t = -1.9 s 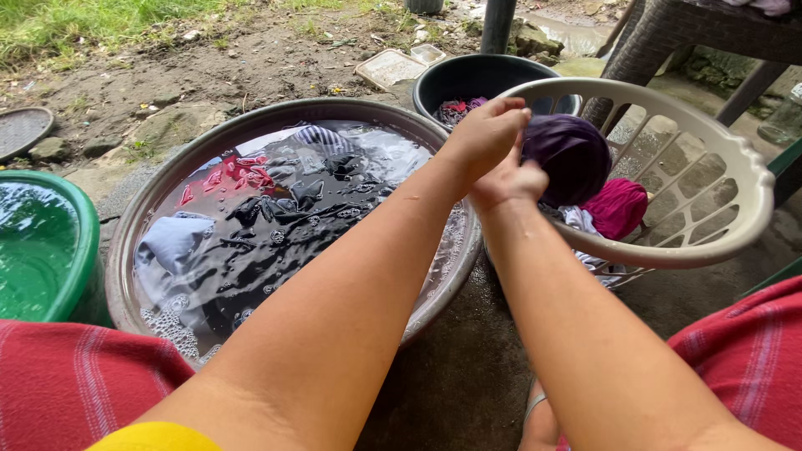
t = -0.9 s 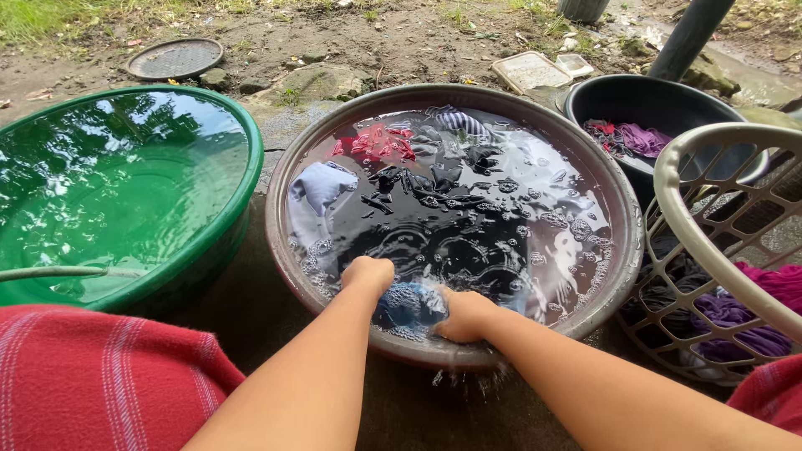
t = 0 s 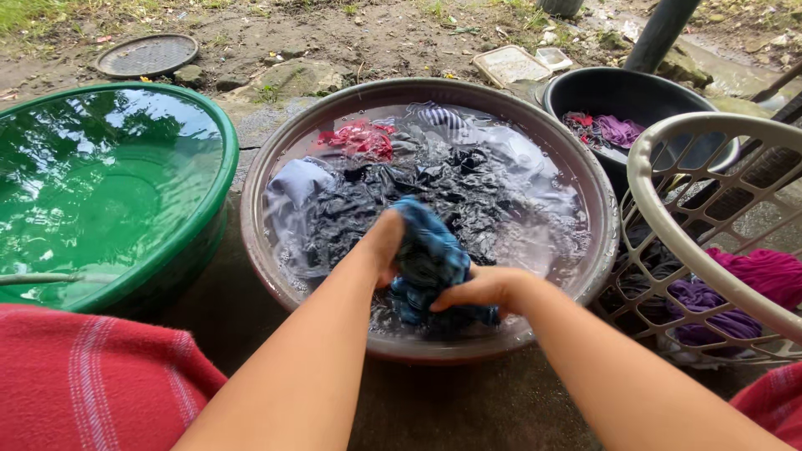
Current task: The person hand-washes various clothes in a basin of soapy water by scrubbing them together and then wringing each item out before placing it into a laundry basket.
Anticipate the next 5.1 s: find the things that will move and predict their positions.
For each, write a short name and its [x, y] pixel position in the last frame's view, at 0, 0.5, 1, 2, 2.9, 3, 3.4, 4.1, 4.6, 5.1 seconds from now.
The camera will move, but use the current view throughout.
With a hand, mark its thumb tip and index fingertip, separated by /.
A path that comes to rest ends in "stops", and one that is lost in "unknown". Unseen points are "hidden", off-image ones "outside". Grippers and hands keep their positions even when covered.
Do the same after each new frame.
blue and orange patterned garment: [432, 266] [455, 265] [473, 206] [435, 287] [461, 211] [460, 224] [474, 234] [461, 258] [462, 212] [461, 220]
left hand: [416, 210]/[431, 220] [419, 301]/[408, 228] [451, 266]/[432, 226] [388, 199]/[370, 175] [415, 156]/[448, 163] [424, 161]/[455, 178] [464, 230]/[456, 228] [442, 294]/[423, 238] [408, 159]/[419, 141] [435, 185]/[430, 186]
right hand: [443, 298]/[450, 285] [478, 220]/[480, 225] [529, 127]/[512, 127] [453, 295]/[473, 264] [512, 180]/[451, 194] [487, 183]/[445, 197] [479, 226]/[495, 200] [471, 205]/[453, 216] [512, 180]/[465, 185] [458, 202]/[467, 203]

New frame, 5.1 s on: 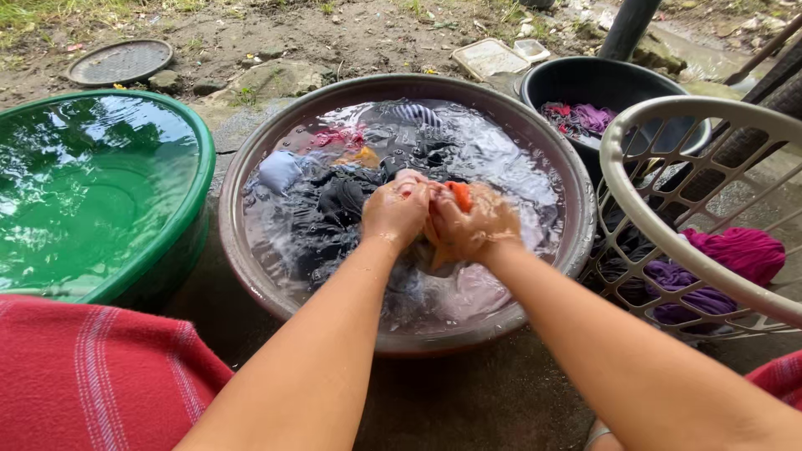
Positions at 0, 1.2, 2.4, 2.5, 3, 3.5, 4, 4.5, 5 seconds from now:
blue and orange patterned garment: [441, 219] [435, 214] [416, 267] [414, 264] [441, 237] [450, 242] [418, 274] [408, 272] [426, 264]
left hand: [416, 185]/[411, 186] [385, 195]/[409, 182] [411, 201]/[413, 200] [412, 197]/[416, 199] [372, 186]/[372, 168] [358, 226]/[357, 210] [380, 298]/[367, 288] [359, 271]/[357, 259] [345, 246]/[327, 238]
right hand: [439, 201]/[448, 202] [521, 131]/[464, 157] [433, 231]/[441, 213] [416, 235]/[419, 220] [503, 172]/[505, 154] [536, 192]/[507, 189] [459, 290]/[456, 277] [448, 291]/[461, 271] [493, 286]/[508, 228]

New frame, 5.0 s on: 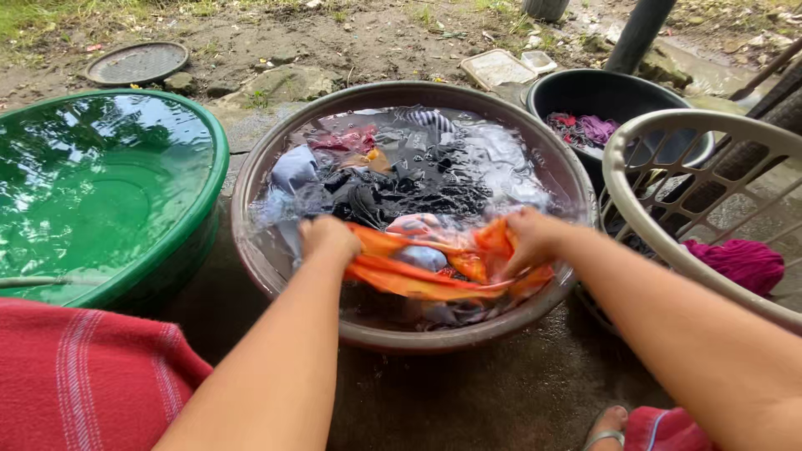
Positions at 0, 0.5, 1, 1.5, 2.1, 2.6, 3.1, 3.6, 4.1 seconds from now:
blue and orange patterned garment: [432, 263] [443, 250] [434, 164] [434, 250] [413, 265] [433, 192] [433, 196] [441, 207] [406, 211]
left hand: [353, 243]/[335, 235] [434, 187]/[439, 179] [440, 284]/[395, 223] [433, 206]/[409, 166] [406, 218]/[390, 173] [412, 278]/[392, 201] [389, 143]/[413, 134] [410, 124]/[434, 144] [401, 168]/[389, 186]
right hand: [499, 286]/[514, 230] [450, 236]/[445, 229] [490, 106]/[453, 108] [437, 259]/[462, 200] [453, 314]/[463, 289] [461, 146]/[435, 150] [495, 217]/[441, 244] [500, 216]/[429, 217] [391, 264]/[419, 231]

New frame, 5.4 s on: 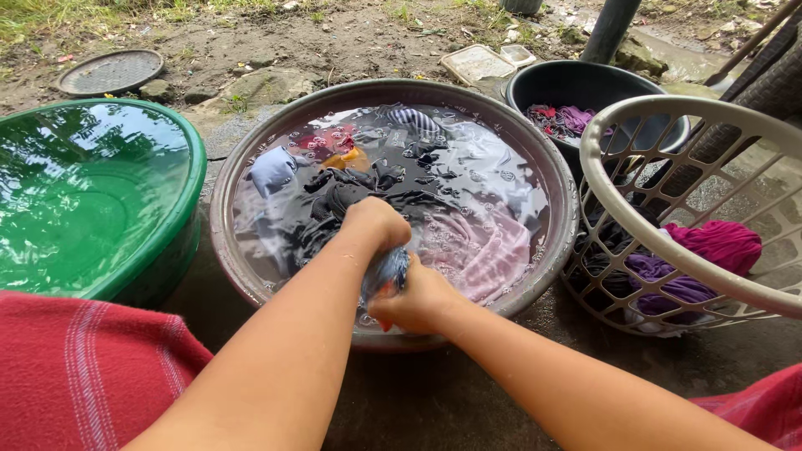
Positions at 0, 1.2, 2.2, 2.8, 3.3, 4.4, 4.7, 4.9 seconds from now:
blue and orange patterned garment: [388, 269] [664, 220] stops
light pink garment: [476, 251] [476, 251] [404, 226] [408, 274] [406, 210] [424, 271] [405, 274] [417, 274]
left hand: [400, 231]/[383, 225] [534, 134]/[546, 138] [379, 238]/[386, 243] [400, 302]/[380, 247] [364, 199]/[385, 187] [394, 307]/[390, 281] [405, 307]/[381, 282] [410, 306]/[370, 243]
right hand: [374, 310]/[401, 278] [553, 164]/[539, 167] [420, 174]/[410, 192] [434, 289]/[443, 258] [477, 122]/[413, 154] [443, 256]/[454, 223] [436, 301]/[450, 256] [435, 260]/[447, 257]

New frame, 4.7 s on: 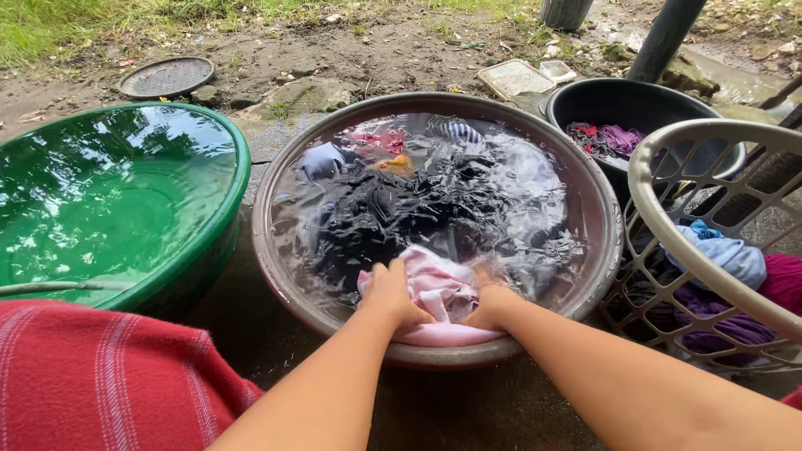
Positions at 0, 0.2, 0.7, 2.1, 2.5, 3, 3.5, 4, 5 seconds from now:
light pink garment: [432, 294] [447, 297] [450, 235] [452, 260] [448, 258] [451, 267] [444, 277] [452, 267] [458, 209]
left hand: [430, 328]/[406, 299] [436, 328]/[398, 259] [398, 188]/[435, 187] [431, 187]/[435, 207] [464, 183]/[459, 182] [392, 239]/[393, 225] [391, 305]/[377, 291] [375, 208]/[356, 213] [448, 312]/[394, 235]
right hand: [462, 323]/[477, 276] [464, 282]/[475, 278] [495, 196]/[458, 206] [461, 276]/[448, 285] [491, 259]/[491, 233] [487, 243]/[510, 205] [476, 320]/[485, 296] [523, 234]/[505, 224] [491, 139]/[462, 147]

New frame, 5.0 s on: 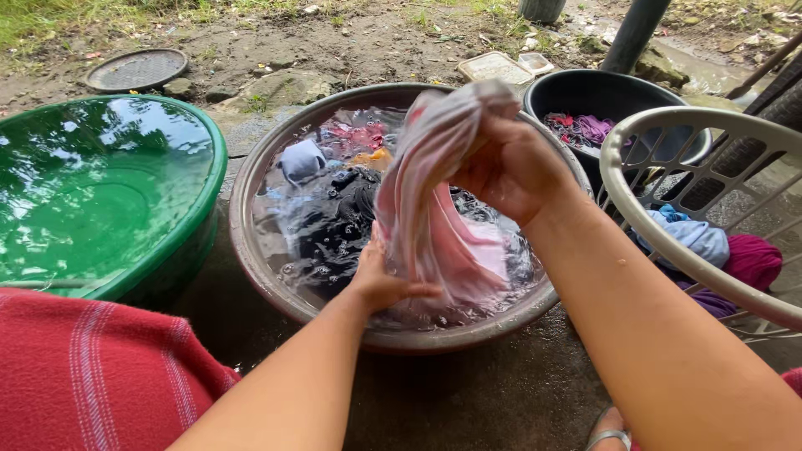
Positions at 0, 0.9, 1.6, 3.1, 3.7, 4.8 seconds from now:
light pink garment: [439, 194] [405, 274] [434, 165] [402, 194] [443, 189] [502, 206]
left hand: [432, 298]/[378, 224] [418, 253]/[420, 234] [441, 257]/[434, 212] [403, 156]/[365, 161] [405, 141]/[413, 147] [466, 173]/[476, 210]
right hand: [470, 124]/[442, 133] [436, 294]/[429, 242] [491, 107]/[464, 97] [390, 251]/[408, 231] [470, 164]/[436, 164] [529, 163]/[517, 166]

